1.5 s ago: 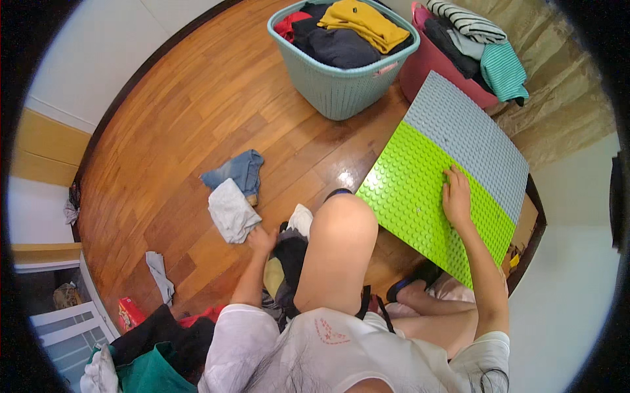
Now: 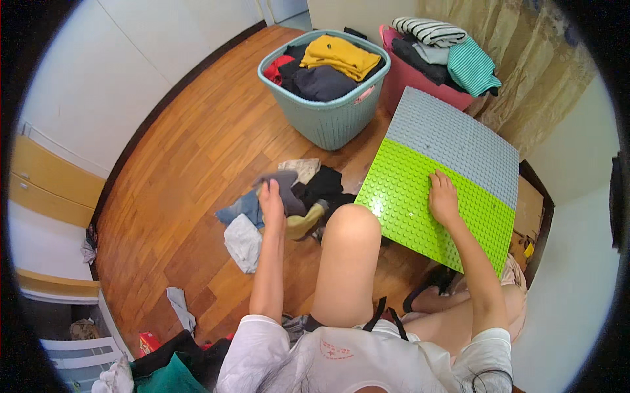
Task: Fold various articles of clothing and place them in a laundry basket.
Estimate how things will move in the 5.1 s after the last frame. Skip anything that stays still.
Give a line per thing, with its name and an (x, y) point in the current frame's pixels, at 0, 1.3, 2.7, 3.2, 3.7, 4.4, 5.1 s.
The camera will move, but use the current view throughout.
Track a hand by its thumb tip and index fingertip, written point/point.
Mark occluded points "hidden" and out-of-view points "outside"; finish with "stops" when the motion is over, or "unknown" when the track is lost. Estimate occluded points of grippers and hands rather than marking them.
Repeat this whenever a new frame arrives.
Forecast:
olive shirt with gray sleeves: (293, 208) (581, 225) hidden (609, 198) (487, 208) (509, 212) hidden
left hand: (272, 181)/(275, 178) (427, 119)/(434, 117) (560, 69)/(543, 53) (546, 103)/(533, 84) (453, 179)/(438, 183) (463, 207)/(450, 202) unknown
right hand: (435, 189)/(434, 174) (601, 191)/(598, 183) unknown

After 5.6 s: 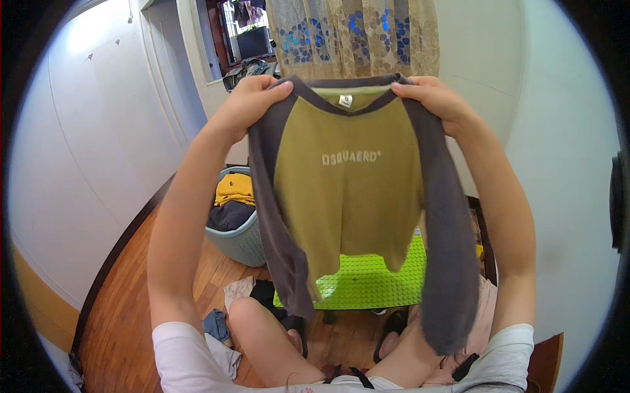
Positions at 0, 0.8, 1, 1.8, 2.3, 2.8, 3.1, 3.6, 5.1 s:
olive shirt with gray sleeves: (349, 187) (372, 196) (356, 229) (318, 196) (306, 198) (306, 200) (308, 208) (343, 124) (358, 248)
left hand: (297, 84)/(295, 96) (370, 107)/(350, 97) (361, 121)/(344, 105) (303, 91)/(282, 86) (307, 74)/(286, 65) (325, 91)/(302, 84) (298, 103)/(288, 98) (301, 86)/(285, 83) (370, 318)/(369, 312)
right hand: (397, 88)/(392, 95) (371, 101)/(365, 98) (359, 187)/(351, 176) (370, 249)/(367, 240) (376, 268)/(378, 256) (348, 287)/(353, 270) (381, 281)/(381, 279) (476, 156)/(477, 154) (335, 203)/(338, 200)

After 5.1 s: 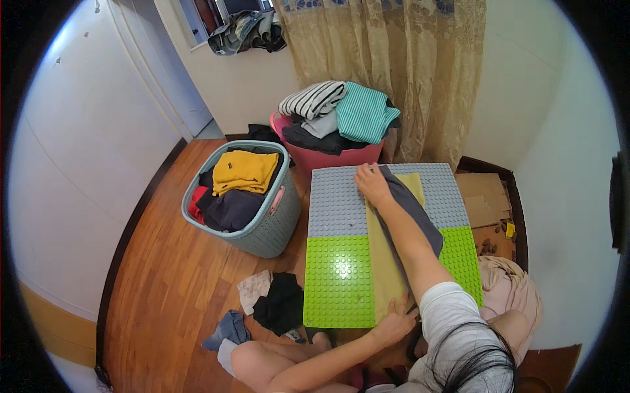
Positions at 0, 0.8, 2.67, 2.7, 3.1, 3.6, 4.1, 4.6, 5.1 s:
olive shirt with gray sleeves: (396, 241) (403, 251) (398, 250) (397, 247) (395, 242) (402, 236) (333, 257) (193, 170) (201, 194)
left hand: (409, 324)/(408, 317) (405, 332)/(413, 317) (366, 245)/(383, 247) (370, 247)/(382, 246) (378, 243)/(375, 239) (381, 256)/(366, 251) (323, 261)/(313, 253) (180, 179)/(177, 179) (282, 301)/(275, 298)
right hand: (363, 182)/(366, 178) (418, 318)/(410, 293) (421, 235)/(414, 227) (418, 227)/(412, 219) (397, 245)/(401, 221) (406, 270)/(404, 251) (372, 284)/(371, 274) (361, 300)/(360, 283) (364, 296)/(361, 279)

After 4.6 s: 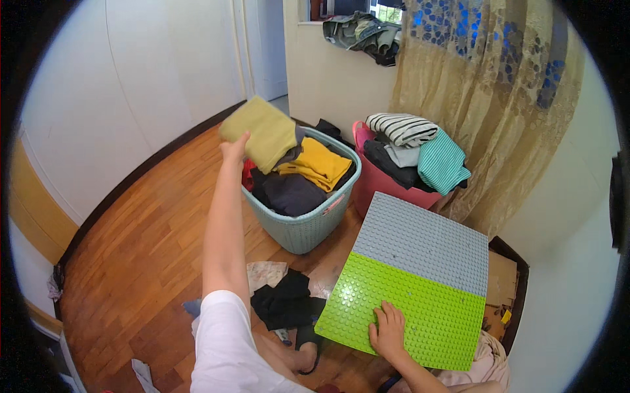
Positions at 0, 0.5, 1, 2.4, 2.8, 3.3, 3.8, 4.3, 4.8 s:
olive shirt with gray sleeves: (262, 133) (255, 158) stops
black long-sleeve shirt: (282, 299) (286, 292) (291, 275) (434, 294) (461, 293) (469, 292) (482, 289) (476, 317) (511, 296)
black crumpled garment: hidden (304, 311) (282, 299) (436, 327) stops
left hand: (246, 134)/(239, 133) (281, 295)/(274, 289) (276, 251)/(276, 249) (393, 252)/(382, 253) (410, 244)/(407, 245) (433, 267)/(432, 260) (416, 237)/(421, 244) (445, 292)/(447, 278) (528, 202)/(518, 202)
right hand: (372, 325)/(378, 309) (376, 323)/(381, 306) (375, 321)/(380, 305) (424, 289)/(427, 283) (483, 273)/(475, 270) (433, 301)/(446, 282) (513, 267)/(510, 265) (444, 300)/(452, 285) (499, 250)/(533, 221)

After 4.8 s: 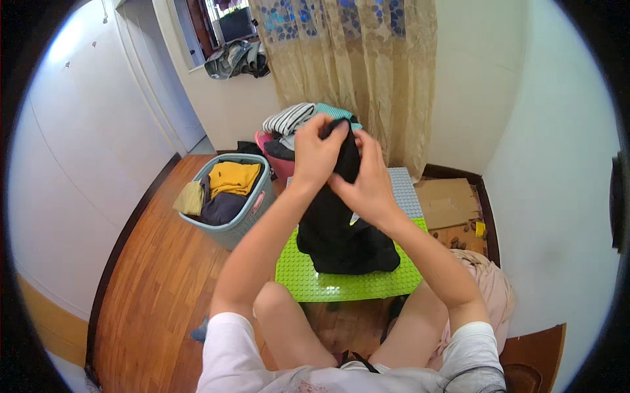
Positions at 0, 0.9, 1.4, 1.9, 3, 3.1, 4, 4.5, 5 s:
black long-sleeve shirt: (333, 196) (353, 113) (353, 141) (352, 104) (265, 118) (274, 122) (249, 144) (303, 116) (324, 242)
left hand: (342, 124)/(337, 130) outside outside/(313, 5) outside outside outside (243, 19)/(224, 22) (226, 98)/(216, 98) (316, 318)/(315, 312)
right hand: (337, 172)/(358, 134) outside outside/(349, 6) outside (362, 231)/(353, 220) (349, 241)/(342, 225) (413, 189)/(413, 191) (471, 149)/(468, 143) (452, 167)/(448, 160)

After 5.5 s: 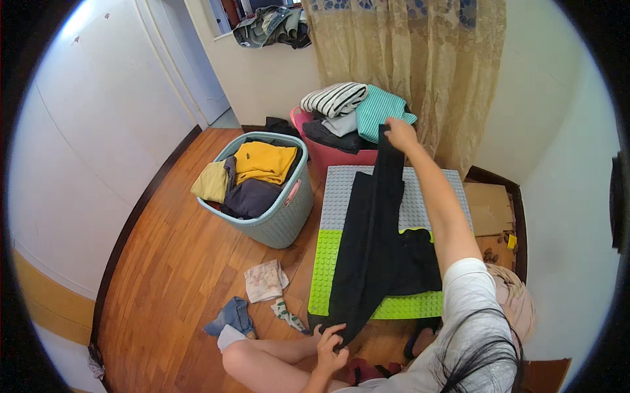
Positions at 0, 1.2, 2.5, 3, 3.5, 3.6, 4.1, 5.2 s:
black long-sleeve shirt: (366, 246) (367, 229) (367, 201) (370, 198) (370, 219) (361, 217) (353, 210) (228, 148)
left hand: (344, 347)/(338, 345) (365, 226)/(358, 213) (351, 175)/(347, 167) (365, 229)/(364, 209) (357, 217)/(352, 210) (351, 210)/(343, 205) (349, 235)/(342, 221) (324, 275)/(308, 267)
right hand: (384, 135)/(384, 126) (366, 267)/(372, 249) (393, 180)/(395, 172) (374, 233)/(372, 210) (384, 206)/(384, 198) (374, 215)/(373, 199) (367, 212)/(360, 200) (289, 169)/(289, 167)

